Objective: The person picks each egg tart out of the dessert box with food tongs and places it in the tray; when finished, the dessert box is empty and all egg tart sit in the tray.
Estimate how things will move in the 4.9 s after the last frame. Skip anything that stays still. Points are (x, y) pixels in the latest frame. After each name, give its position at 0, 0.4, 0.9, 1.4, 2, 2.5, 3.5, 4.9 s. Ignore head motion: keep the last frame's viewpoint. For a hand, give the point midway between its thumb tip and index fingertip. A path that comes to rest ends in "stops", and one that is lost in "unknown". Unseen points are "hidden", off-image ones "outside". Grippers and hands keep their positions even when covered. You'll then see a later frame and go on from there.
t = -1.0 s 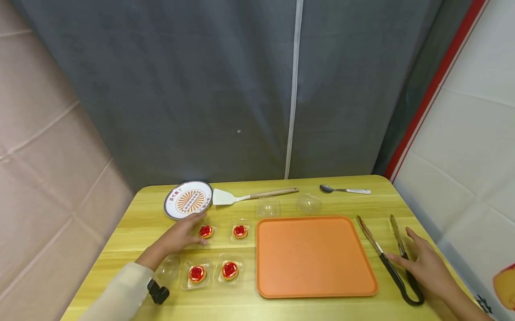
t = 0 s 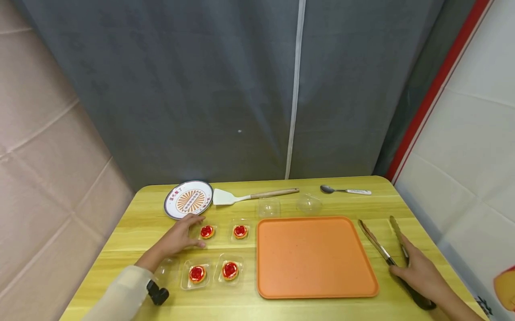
metal food tongs with black handle: (398, 260) (399, 258) (393, 247) (341, 234) (264, 224) (241, 223) (232, 223) (248, 221)
egg tart with red topping: (207, 232) (207, 232) (207, 232) (207, 232) (207, 232) (207, 232) (208, 232) (219, 226)
right hand: (397, 249) (398, 249) (385, 240) (330, 227) (254, 224) (229, 226) (219, 230) (236, 226)

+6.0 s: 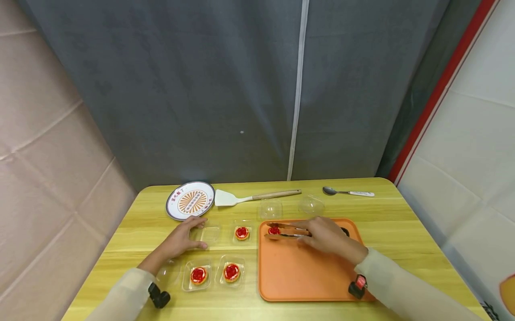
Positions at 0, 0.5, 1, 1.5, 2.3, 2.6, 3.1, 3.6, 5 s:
metal food tongs with black handle: (306, 232) (306, 233) (303, 229) (287, 227) (273, 226) (269, 225) (266, 225) (268, 225) (299, 226)
egg tart with red topping: (242, 233) (242, 233) (242, 233) (242, 233) (242, 233) (242, 233) (241, 230) (242, 229) (266, 228)
left hand: (206, 234) (206, 234) (206, 231) (232, 230) (237, 234) stops
right hand: (293, 234) (294, 236) (290, 232) (275, 230) (259, 230) (257, 229) (255, 230) (256, 228) (285, 229)

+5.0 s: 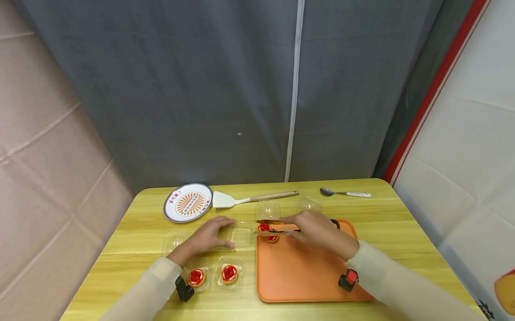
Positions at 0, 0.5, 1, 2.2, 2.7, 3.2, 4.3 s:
metal food tongs with black handle: (296, 226) (316, 229) (325, 233) (313, 237) (282, 242) (256, 251) (233, 262)
egg tart with red topping: (264, 229) (281, 228) (290, 231) stops
right hand: (283, 229) (301, 231) (310, 234) (299, 238) (268, 246) (243, 255) (220, 271)

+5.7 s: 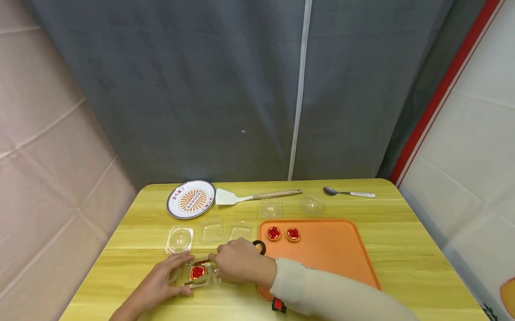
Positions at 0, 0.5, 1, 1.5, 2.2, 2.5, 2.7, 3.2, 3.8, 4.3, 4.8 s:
metal food tongs with black handle: (224, 261) (226, 262) (230, 259) (246, 256) (284, 251) (298, 252) (305, 254) (312, 257) (309, 254) (285, 261) (272, 264)
egg tart with red topping: (197, 272) (197, 270) (199, 268) (213, 262) (249, 253) (262, 252) (269, 252) (275, 255) stops
left hand: (191, 277) (191, 277) (192, 276) (192, 277) (192, 277) (192, 277) (192, 275) (214, 267) (228, 273) stops
right hand: (212, 274) (211, 272) (213, 269) (230, 264) (268, 256) (281, 255) (289, 256) (295, 259) (292, 257) (268, 265) (255, 269)

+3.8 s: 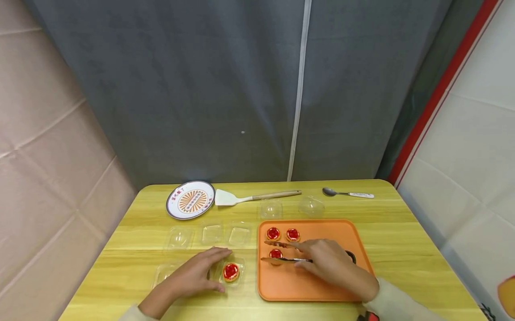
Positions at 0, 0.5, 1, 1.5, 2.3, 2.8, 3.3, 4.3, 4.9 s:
metal food tongs with black handle: (308, 254) (284, 261) (272, 264) (262, 266) (263, 263) (266, 262) (283, 257) (331, 259) (336, 265)
egg tart with red topping: (231, 271) (231, 271) (231, 271) (229, 270) (232, 267) (235, 264) (249, 254) (295, 249) (300, 255)
right hand: (292, 257) (268, 265) (255, 269) (247, 273) (245, 272) (248, 269) (266, 261) (311, 259) (318, 265)

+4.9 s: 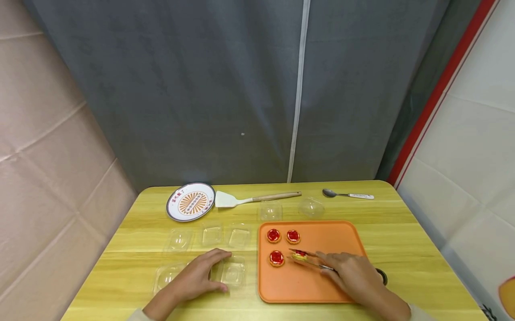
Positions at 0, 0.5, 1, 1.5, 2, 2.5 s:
metal food tongs with black handle: (336, 266) (336, 271) (342, 272) (362, 265) (385, 265) (400, 261)
right hand: (318, 266) (317, 272) (322, 271) (352, 263) (383, 256) (401, 251)

